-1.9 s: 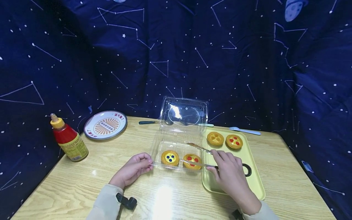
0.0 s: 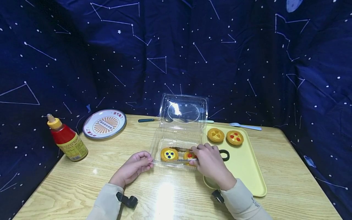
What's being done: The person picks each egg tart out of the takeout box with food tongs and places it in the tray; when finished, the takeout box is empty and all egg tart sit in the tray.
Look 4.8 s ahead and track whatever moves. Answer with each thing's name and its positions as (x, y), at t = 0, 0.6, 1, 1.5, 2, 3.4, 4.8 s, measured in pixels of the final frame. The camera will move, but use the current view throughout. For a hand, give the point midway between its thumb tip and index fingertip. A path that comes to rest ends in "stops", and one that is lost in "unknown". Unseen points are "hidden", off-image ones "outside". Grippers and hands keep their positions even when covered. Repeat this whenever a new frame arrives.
metal food tongs with black handle: (197, 156) (202, 153) (217, 153) (240, 155) (253, 159) (248, 159) (220, 157)
egg tart with blue berries: (169, 155) (174, 149) (187, 146) (209, 143) (223, 147) (218, 151) (216, 150)
right hand: (194, 157) (200, 152) (215, 152) (238, 153) (249, 157) (245, 157) (216, 157)

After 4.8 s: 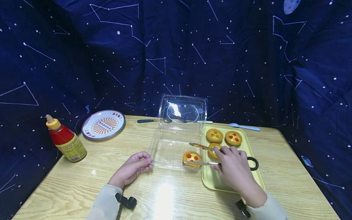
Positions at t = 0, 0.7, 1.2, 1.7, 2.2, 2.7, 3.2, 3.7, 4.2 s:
metal food tongs with black handle: (219, 158) (212, 158) (209, 156) (211, 158) (209, 158) (214, 157) (233, 154) (262, 155) (273, 160)
egg tart with red berries: (192, 159) (190, 158) (186, 156) (186, 157) (185, 157) (189, 152) (203, 145) (230, 141) (242, 147)
right hand: (215, 157) (208, 158) (206, 155) (207, 158) (206, 158) (212, 156) (229, 152) (256, 152) (267, 157)

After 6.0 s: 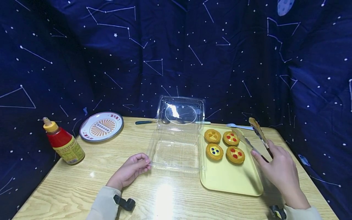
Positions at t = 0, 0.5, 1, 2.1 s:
metal food tongs with black handle: (265, 152) (272, 151) (276, 159) (272, 165)
right hand: (263, 145) (270, 145) (273, 150) (271, 154)

